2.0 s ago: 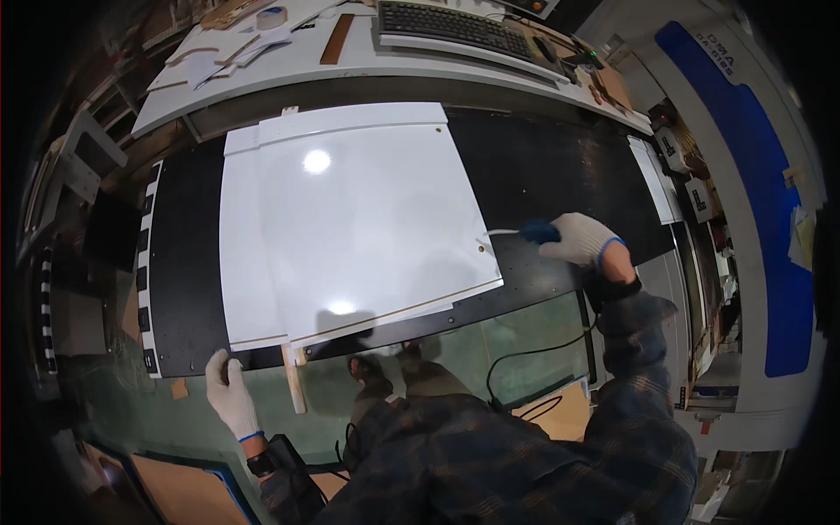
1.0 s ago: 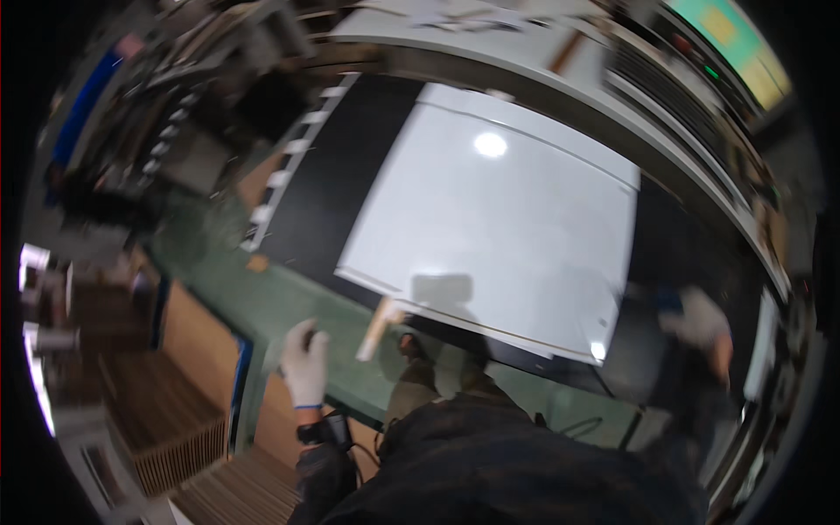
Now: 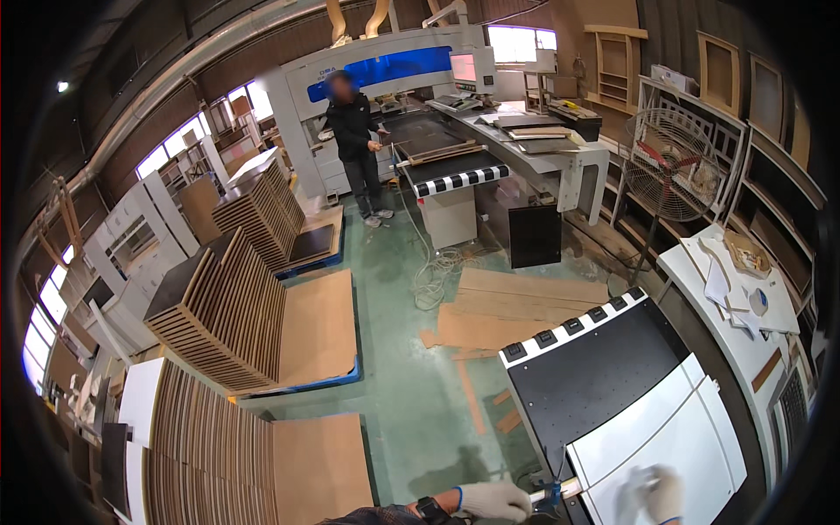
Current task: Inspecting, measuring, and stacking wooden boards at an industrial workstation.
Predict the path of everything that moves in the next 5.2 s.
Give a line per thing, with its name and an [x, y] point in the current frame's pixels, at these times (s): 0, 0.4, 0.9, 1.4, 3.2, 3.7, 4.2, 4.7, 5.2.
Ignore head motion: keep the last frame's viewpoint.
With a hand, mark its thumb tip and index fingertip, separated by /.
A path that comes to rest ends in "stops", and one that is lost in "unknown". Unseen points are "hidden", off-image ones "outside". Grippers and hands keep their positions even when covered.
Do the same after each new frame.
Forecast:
glossy white board: [669, 466] [655, 480] [645, 477] [692, 497] [674, 467] [665, 462] [665, 468] [668, 438] [668, 438]
left hand: [526, 518]/[529, 513] outside [585, 517]/[576, 524] [603, 505]/[599, 505] [601, 422]/[617, 424] [549, 445]/[567, 424] [572, 467]/[568, 452] [549, 454]/[544, 447] [376, 419]/[373, 421]
right hand: [643, 493]/[653, 476] [723, 461]/[737, 441] [716, 464]/[731, 446] unknown

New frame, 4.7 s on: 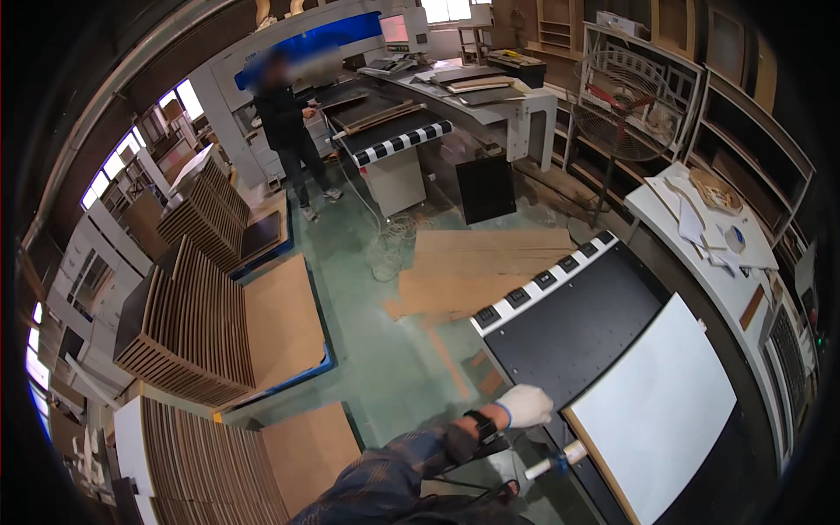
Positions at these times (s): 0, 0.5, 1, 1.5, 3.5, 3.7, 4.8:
left hand: [547, 420]/[539, 413] [360, 411]/[358, 413] [320, 352]/[319, 359] [299, 279]/[300, 286] [233, 228]/[239, 232] [248, 246]/[251, 249] [284, 238]/[284, 243]
right hand: outside [483, 520]/[489, 516] [416, 318]/[417, 321] [353, 192]/[358, 192] [302, 162]/[305, 163] [307, 164]/[310, 163] [346, 116]/[354, 102]

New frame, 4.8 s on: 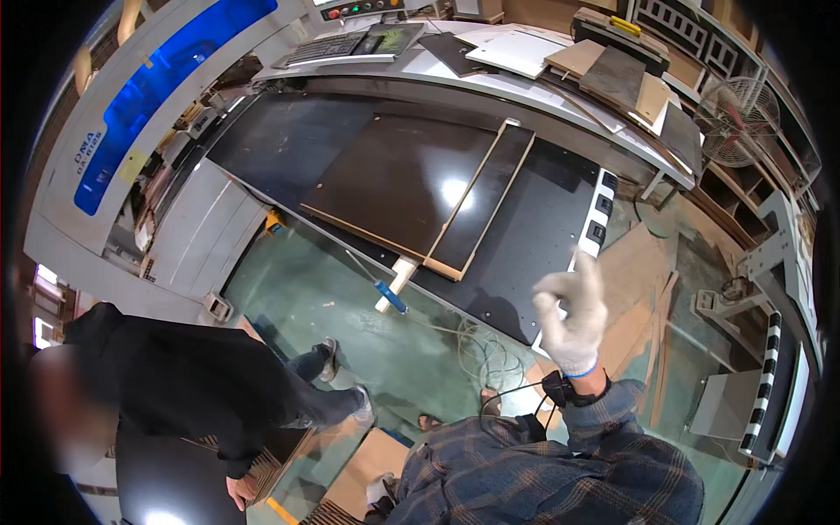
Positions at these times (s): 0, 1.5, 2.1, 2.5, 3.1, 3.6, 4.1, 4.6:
glossy dark brown board: [398, 181] [398, 181] [393, 183] [401, 177] [423, 189] [409, 188] [405, 200] [425, 211]
blue air blow gun: [388, 294] [388, 294] [388, 294] [388, 294] [402, 314] [359, 226] [374, 101] [363, 285]
left hand: [392, 479]/[393, 480] [363, 427]/[368, 427] [304, 220]/[294, 212] [319, 201]/[319, 200] [319, 196]/[330, 204] [313, 179]/[329, 191] [340, 142]/[356, 160] [362, 144]/[371, 153]
right hand: [536, 294]/[564, 243] [449, 277]/[443, 259] [435, 251]/[460, 233] [422, 249]/[454, 233] [393, 326]/[406, 309] [359, 240]/[373, 233] [371, 109]/[379, 107] [353, 287]/[367, 280]

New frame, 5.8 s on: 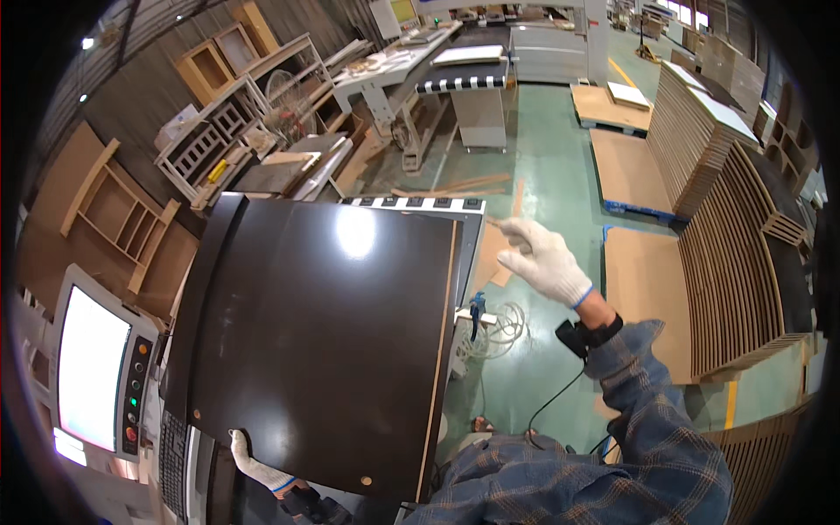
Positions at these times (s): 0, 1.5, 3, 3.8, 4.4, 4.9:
glossy dark brown board: [322, 341] [341, 248] [239, 296] [357, 334] [352, 344] [362, 330]
left hand: [235, 433]/[242, 412] [87, 273]/[77, 217] [214, 358]/[198, 355] [303, 382]/[302, 390] [365, 424]/[362, 436] [425, 437]/[405, 450]
right hand: [504, 254]/[506, 228] [613, 13]/[601, 2] [313, 131]/[310, 129] [341, 245]/[344, 233] [414, 230]/[414, 221] [460, 273]/[452, 258]

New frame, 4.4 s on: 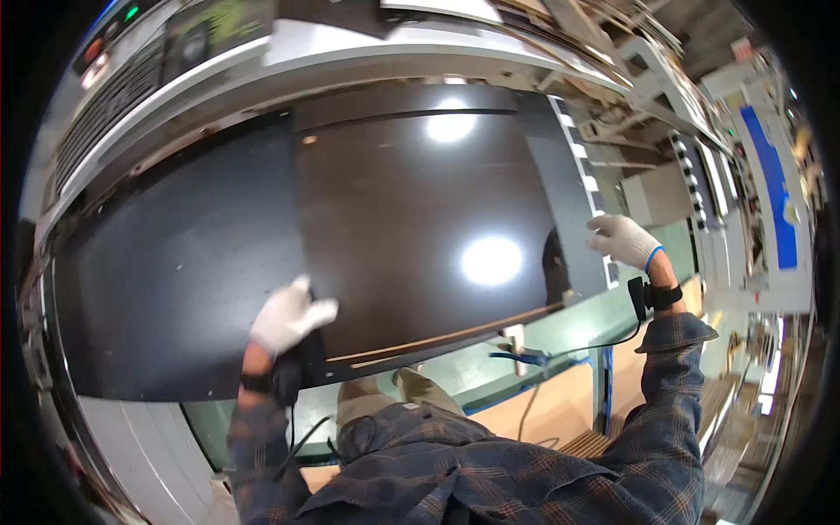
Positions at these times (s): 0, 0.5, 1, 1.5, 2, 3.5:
glossy dark brown board: [420, 223] [450, 234] [441, 247] hidden hidden hidden
left hand: [333, 309]/[312, 303] [360, 367]/[331, 355] [373, 358]/[352, 341] [287, 475]/[285, 472] outside [433, 488]/[448, 479]
right hand: [591, 244]/[592, 230] [553, 306]/[564, 287] [572, 280]/[579, 270] [286, 521]/[271, 513] outside [348, 501]/[349, 494]

